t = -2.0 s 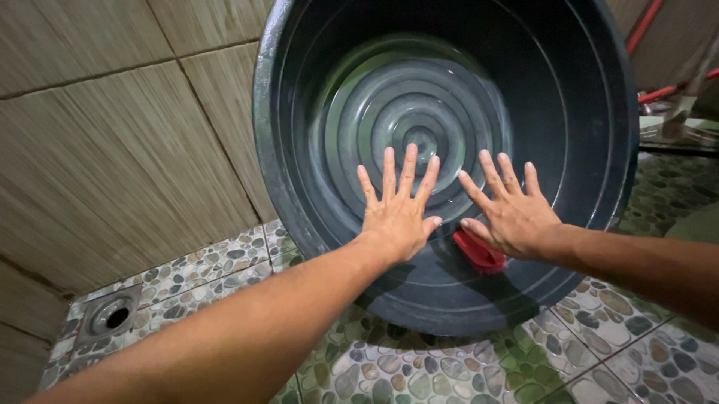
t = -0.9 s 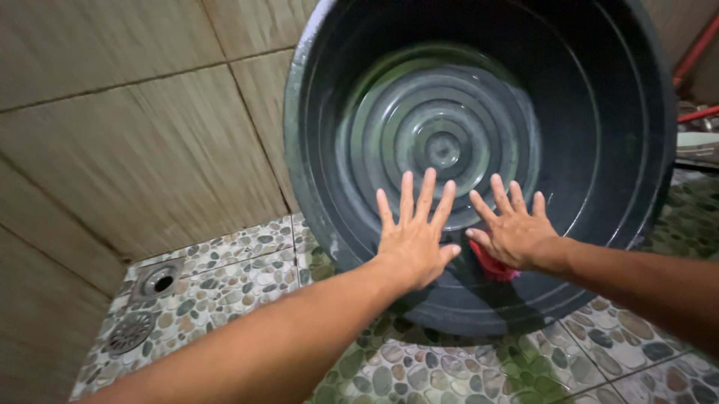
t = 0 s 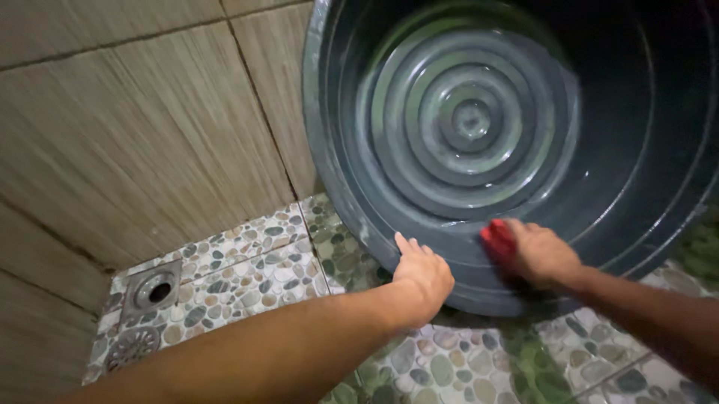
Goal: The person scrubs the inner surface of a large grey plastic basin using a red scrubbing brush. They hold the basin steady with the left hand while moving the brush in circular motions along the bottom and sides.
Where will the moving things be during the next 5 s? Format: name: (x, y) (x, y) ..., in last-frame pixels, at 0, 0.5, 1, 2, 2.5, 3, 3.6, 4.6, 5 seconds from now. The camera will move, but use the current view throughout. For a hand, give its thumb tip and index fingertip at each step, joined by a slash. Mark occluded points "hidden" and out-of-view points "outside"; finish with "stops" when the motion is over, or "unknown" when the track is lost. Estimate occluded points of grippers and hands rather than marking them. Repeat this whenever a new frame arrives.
large grey plastic basin: (508, 135) (504, 149) (477, 149) (460, 152) (467, 156) (468, 154) (474, 160) stops
red scrubbing brush: (503, 247) (568, 247) (575, 293) (464, 250) (467, 254) (511, 236) (478, 253) (472, 259) (521, 240)
left hand: (419, 302)/(432, 264) (415, 281)/(417, 268) (368, 263)/(369, 239) (434, 295)/(438, 274) (432, 293)/(434, 279) (425, 288)/(431, 276) (419, 282)/(426, 280) (414, 282)/(410, 259) (389, 286)/(397, 269)
right hand: (502, 266)/(506, 220) (584, 276)/(555, 234) (601, 312)/(585, 273) (471, 267)/(472, 221) (472, 270)/(473, 228) (511, 256)/(507, 214) (479, 271)/(483, 235) (468, 272)/(472, 230) (514, 263)/(517, 218)

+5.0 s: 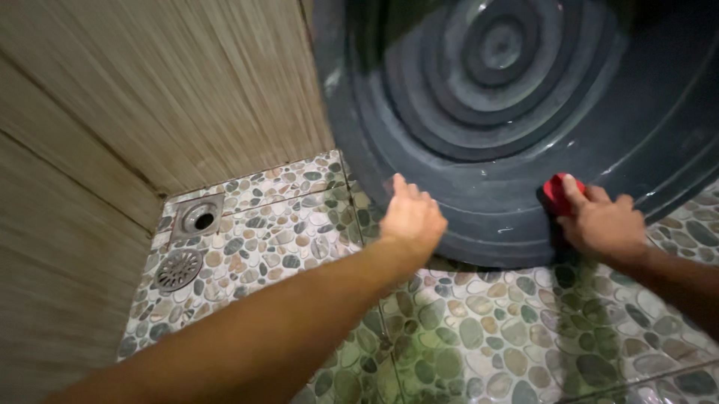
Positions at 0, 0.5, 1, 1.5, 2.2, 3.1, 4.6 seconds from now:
large grey plastic basin: (521, 108) (525, 110) (537, 102) (529, 101) (530, 102) (523, 100) (525, 107)
red scrubbing brush: (563, 198) (565, 204) (566, 208) (588, 197) (501, 259) (485, 253) (526, 219)
left hand: (411, 234)/(421, 217) (402, 259)/(418, 239) (401, 233)/(404, 216) (403, 232)/(412, 209) (401, 237)/(407, 214) (402, 244)/(410, 230) (407, 241)/(413, 229)
right hand: (550, 224)/(562, 175) (557, 226)/(572, 186) (561, 233)/(567, 186) (580, 227)/(581, 179) (501, 278)/(507, 225) (482, 277)/(496, 226) (523, 242)/(537, 196)

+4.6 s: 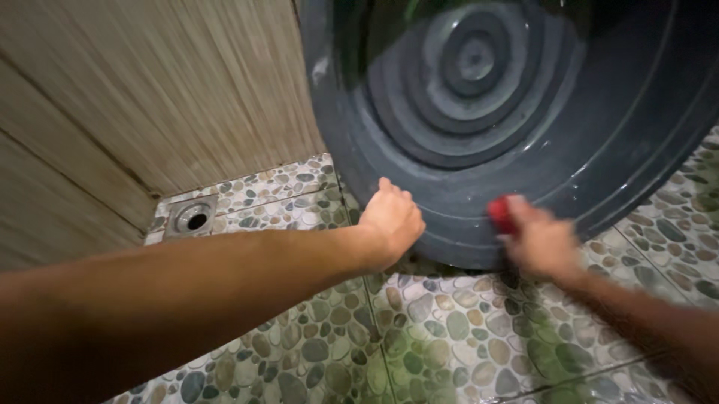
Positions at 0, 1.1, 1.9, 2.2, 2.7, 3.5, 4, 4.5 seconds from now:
red scrubbing brush: (506, 218) (480, 221) (570, 226) (465, 244) (483, 235) (520, 226) (539, 219) (438, 206)
left hand: (394, 235)/(399, 224) (391, 229)/(396, 213) (376, 228)/(389, 208) (388, 221)/(388, 217) (389, 220)/(390, 213) (380, 227)/(383, 217) (435, 242)/(443, 211) (399, 235)/(406, 205)
right hand: (503, 239)/(516, 196) (476, 237)/(484, 197) (572, 259)/(572, 210) (462, 261)/(480, 215) (480, 251)/(492, 212) (520, 248)/(518, 206) (532, 235)/(541, 190) (437, 218)/(448, 182)

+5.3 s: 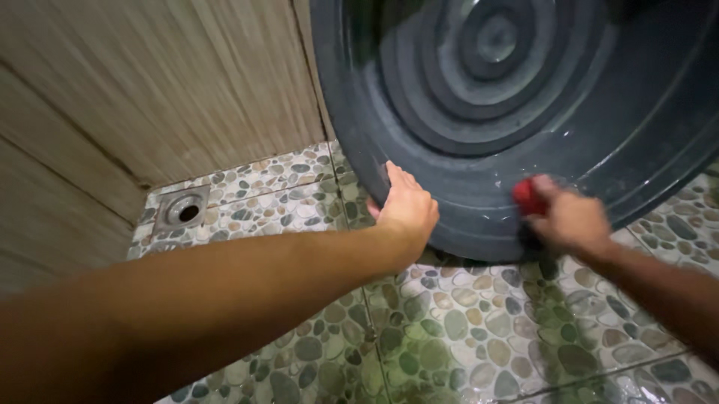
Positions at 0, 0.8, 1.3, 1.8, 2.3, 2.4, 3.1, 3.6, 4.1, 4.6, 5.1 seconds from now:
large grey plastic basin: (519, 103) (518, 106) (523, 103) (527, 100) (528, 100) (525, 101) (538, 101) (548, 100) (533, 107) (519, 104) (511, 109)
red scrubbing brush: (531, 201) (481, 207) (472, 202) (498, 222) (496, 236) (562, 223) (586, 206) (507, 207) (523, 205) (508, 202) (539, 197)
left hand: (369, 210)/(393, 198) (369, 211)/(388, 196) (375, 203)/(398, 191) (375, 210)/(381, 196) (365, 204)/(392, 191) (366, 203)/(395, 189) (386, 193)/(397, 187) (446, 226)/(448, 219) (423, 219)/(421, 221) (420, 224)/(421, 215) (406, 219)/(414, 186)
right hand: (525, 220)/(533, 181) (487, 224)/(492, 186) (471, 216)/(480, 173) (501, 241)/(507, 196) (497, 257)/(509, 211) (545, 255)/(552, 203) (587, 231)/(595, 178) (504, 224)/(515, 181) (521, 222)/(527, 177) (510, 223)/(513, 181) (529, 215)/(533, 169)

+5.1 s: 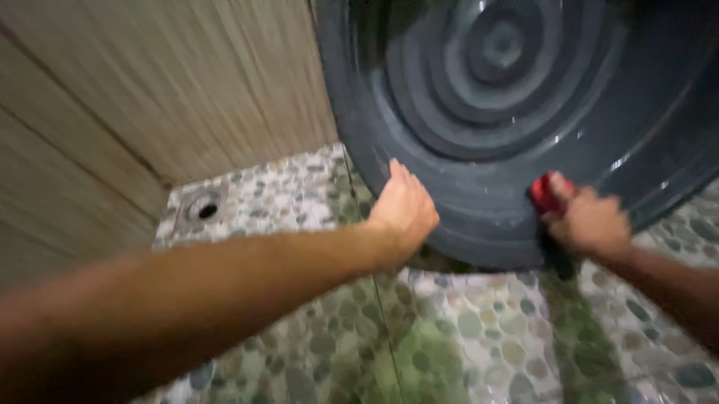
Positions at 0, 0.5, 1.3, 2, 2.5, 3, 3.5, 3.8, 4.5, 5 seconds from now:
large grey plastic basin: (522, 108) (506, 108) (502, 113) (497, 112) (496, 107) (506, 106) (513, 107) (516, 111) (504, 110) (506, 108)
red scrubbing brush: (550, 196) (547, 180) (447, 179) (479, 176) (494, 191) (516, 204) (550, 195) (491, 183) (455, 176) (449, 178)
left hand: (416, 216)/(424, 184) (420, 219)/(421, 196) (421, 223)/(423, 199) (416, 218)/(412, 208) (407, 223)/(410, 200) (409, 225)/(411, 208) (413, 224)/(412, 217) (418, 223)/(418, 215) (419, 216)/(416, 214) (413, 218)/(412, 216)
right hand: (540, 214)/(545, 169) (540, 201)/(546, 155) (442, 186)/(448, 152) (474, 190)/(477, 154) (496, 209)/(496, 172) (521, 224)/(522, 184) (563, 228)/(556, 181) (488, 200)/(495, 158) (455, 184)/(463, 150) (453, 186)/(458, 151)

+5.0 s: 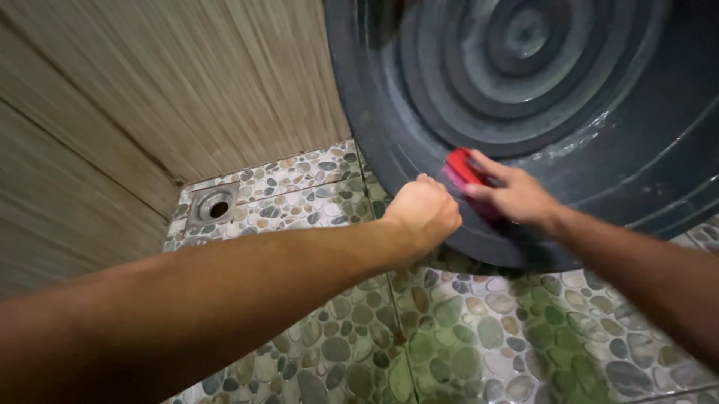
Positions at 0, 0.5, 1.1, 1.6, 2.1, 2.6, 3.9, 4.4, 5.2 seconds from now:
large grey plastic basin: (537, 105) (551, 106) (559, 113) (597, 94) (577, 96) (547, 92) (572, 102) (559, 107) (559, 106)
red scrubbing brush: (470, 180) (478, 194) (519, 227) (598, 207) (538, 210) (562, 198) (560, 197) (541, 202) (597, 201)
left hand: (431, 222)/(430, 220) (426, 217)/(426, 215) (423, 223)/(419, 219) (479, 231)/(482, 222) (423, 200)/(420, 198) (424, 219)/(426, 212) (434, 190)/(427, 196) (429, 198)/(422, 202) (409, 224)/(417, 221)
right hand: (473, 188)/(479, 151) (476, 208)/(487, 166) (516, 243)/(522, 192) (596, 226)/(608, 179) (538, 224)/(554, 178) (568, 234)/(567, 191) (558, 217)/(562, 176) (544, 222)/(548, 182) (596, 223)/(600, 175)

